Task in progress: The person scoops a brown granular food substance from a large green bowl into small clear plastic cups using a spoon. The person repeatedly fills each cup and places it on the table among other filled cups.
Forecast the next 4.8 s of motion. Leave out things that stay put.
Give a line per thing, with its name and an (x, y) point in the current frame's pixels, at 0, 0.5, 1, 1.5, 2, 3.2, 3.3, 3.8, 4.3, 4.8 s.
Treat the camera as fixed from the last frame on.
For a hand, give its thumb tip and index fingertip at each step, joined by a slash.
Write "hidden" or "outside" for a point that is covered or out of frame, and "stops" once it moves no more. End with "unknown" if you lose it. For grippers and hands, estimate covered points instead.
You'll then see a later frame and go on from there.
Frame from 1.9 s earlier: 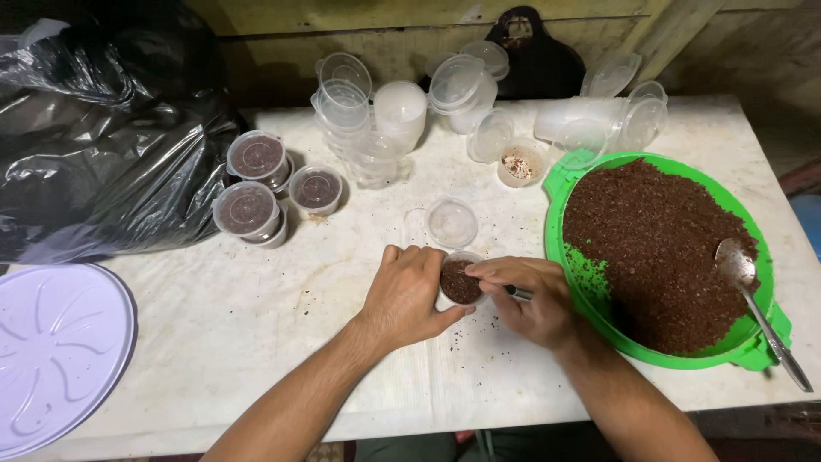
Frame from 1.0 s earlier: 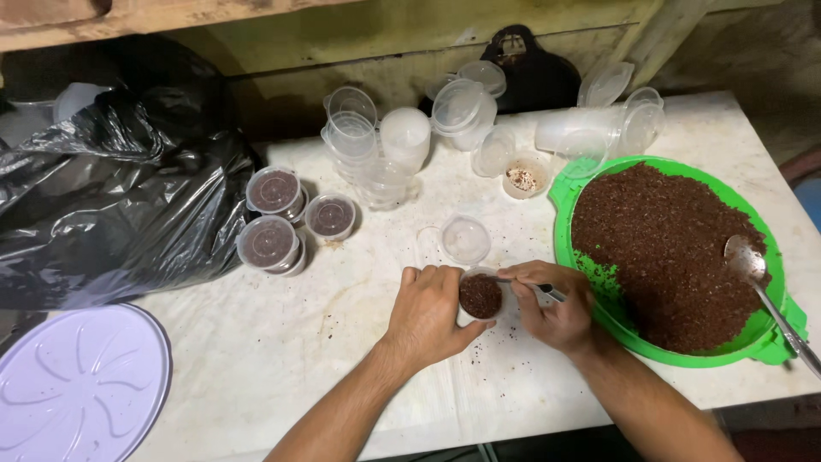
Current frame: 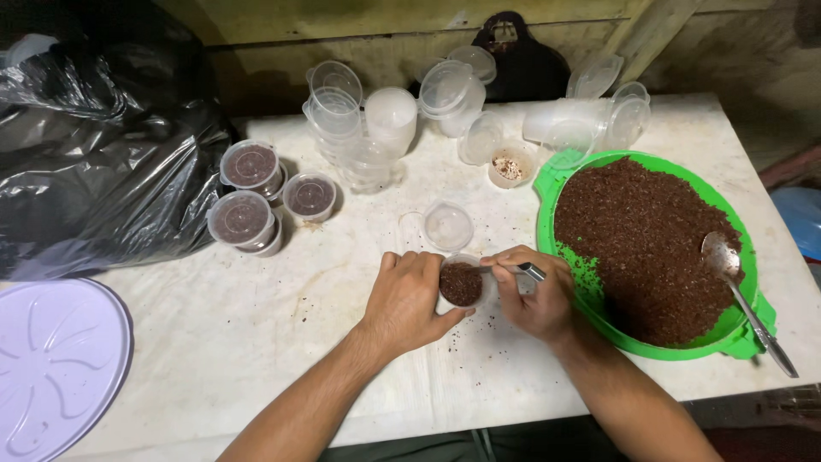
serrated metal tongs: (512, 268) (511, 270) (522, 255) (515, 267) (522, 267) (516, 269) (519, 265) (526, 266) stops
left hand: (464, 310)/(441, 270) (464, 310)/(442, 270) (465, 306)/(442, 269) (466, 307)/(443, 269) (463, 310)/(441, 269) (465, 310)/(443, 266) (467, 313)/(444, 265) (468, 308)/(447, 268) (451, 305)/(441, 240) (459, 295)/(445, 240)
right hand: (497, 266)/(502, 264) (496, 271)/(503, 265) (516, 253)/(522, 248) (507, 263)/(515, 255) (516, 265)/(520, 260) (506, 268)/(513, 262) (505, 266)/(510, 261) (523, 264)/(529, 260) (522, 263)/(527, 258) (526, 265)/(534, 261)

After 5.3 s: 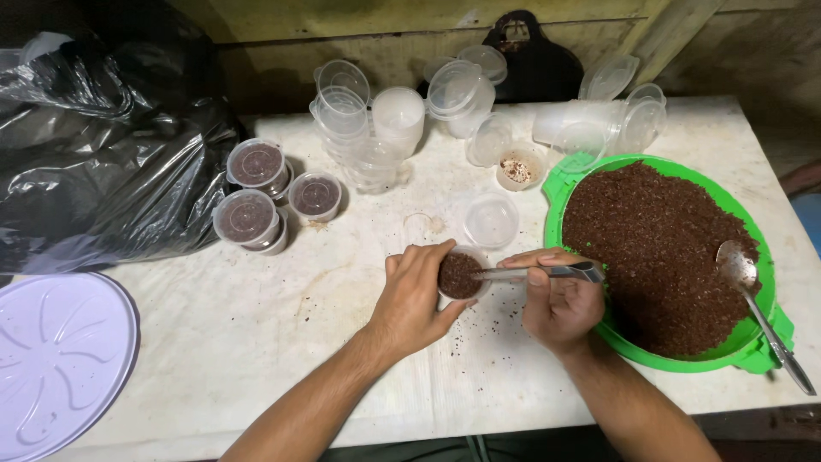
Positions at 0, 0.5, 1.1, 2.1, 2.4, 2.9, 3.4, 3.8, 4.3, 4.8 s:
serrated metal tongs: (535, 272) (537, 275) (537, 271) (536, 272) (536, 273) (521, 281) (503, 295) (507, 299) (506, 293) (534, 285)
left hand: (464, 307)/(452, 250) (469, 305)/(451, 249) (468, 319)/(450, 253) (470, 305)/(445, 262) (470, 306)/(443, 264) (475, 316)/(439, 266) (479, 313)/(440, 269) (478, 314)/(441, 270) (471, 311)/(438, 263) (470, 307)/(445, 262)
right hand: (534, 271)/(542, 267) (535, 272)/(542, 267) (536, 270)/(544, 265) (533, 270)/(542, 265) (535, 270)/(542, 265) (510, 276)/(517, 274) (483, 285)/(488, 287) (481, 290)/(486, 286) (488, 288)/(493, 286) (529, 281)/(535, 279)

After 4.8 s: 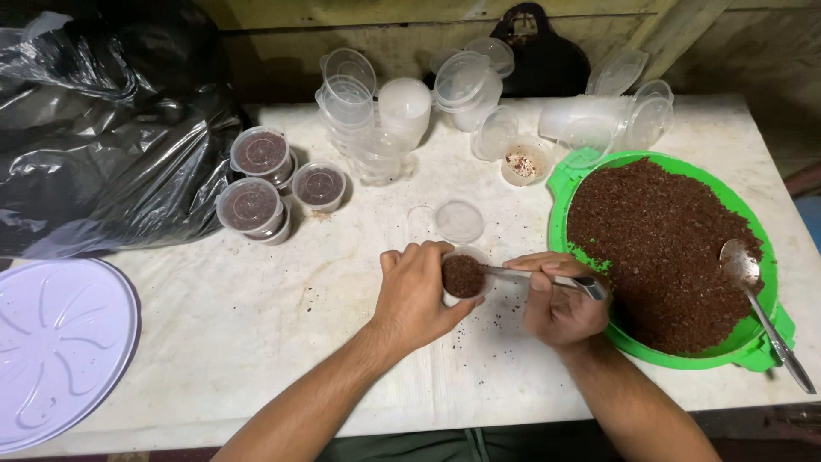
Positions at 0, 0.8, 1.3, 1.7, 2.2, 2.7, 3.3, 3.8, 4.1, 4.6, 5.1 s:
serrated metal tongs: (540, 277) (540, 276) (543, 279) (531, 274) (506, 291) (514, 296) (526, 269) (520, 303) (509, 292) stops
right hand: (535, 273)/(542, 271) (536, 272)/(545, 270) (537, 274)/(545, 272) (524, 270)/(531, 271) (485, 279)/(488, 279) (487, 282)/(490, 283) (525, 269)/(536, 267) (526, 320)/(541, 312) (537, 313)/(524, 291) stops

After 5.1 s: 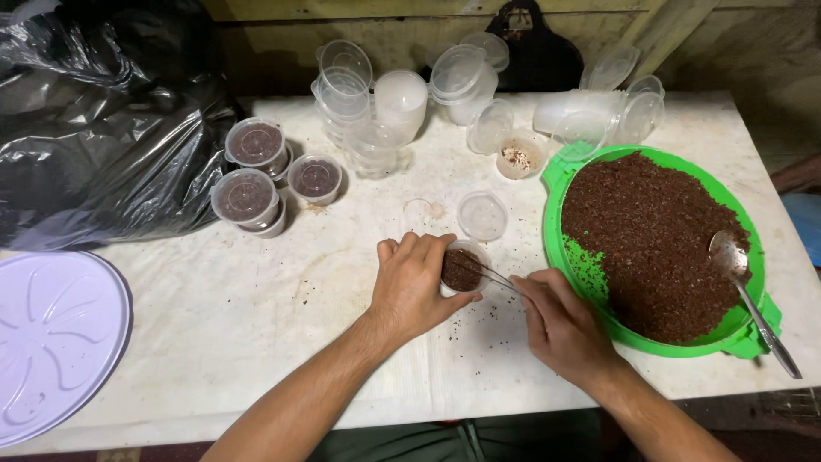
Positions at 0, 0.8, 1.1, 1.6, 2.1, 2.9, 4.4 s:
serrated metal tongs: (500, 280) (547, 195) (538, 201) (519, 216) (518, 211) (522, 218) (516, 221)
left hand: (479, 301)/(449, 240) (472, 289)/(445, 239) (470, 288)/(443, 236) (463, 294)/(453, 232) (477, 300)/(448, 230) (461, 292)/(455, 239) (459, 296)/(453, 238)
right hand: (532, 302)/(518, 279) (539, 223)/(549, 200) (536, 230)/(542, 205) (526, 245)/(533, 218) (522, 242)/(526, 219) (527, 244)/(531, 218) (522, 249)/(526, 222)

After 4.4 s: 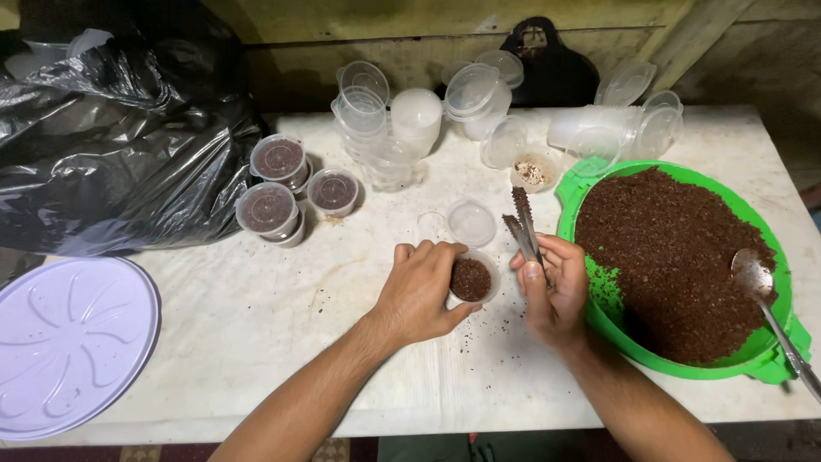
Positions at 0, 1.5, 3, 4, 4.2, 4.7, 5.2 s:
serrated metal tongs: (527, 236) (527, 236) (530, 234) (505, 255) (493, 270) (487, 278) (493, 275)
left hand: (469, 310)/(464, 252) (474, 320)/(466, 256) (475, 313)/(461, 256) (471, 304)/(440, 227) stops
right hand: (532, 264)/(536, 238) (533, 264)/(537, 237) (534, 264)/(540, 236) (523, 266)/(510, 256) (525, 279)/(503, 268) (511, 285)/(499, 284) (518, 281)/(507, 283)

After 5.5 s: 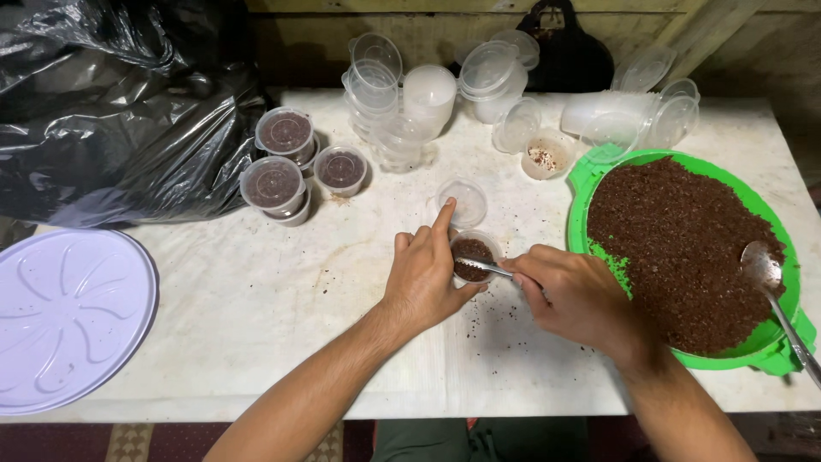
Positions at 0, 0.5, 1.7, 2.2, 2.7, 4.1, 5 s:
left hand: (480, 290)/(450, 204) (479, 291)/(451, 203) (471, 293)/(466, 208) (471, 290)/(472, 228) stops

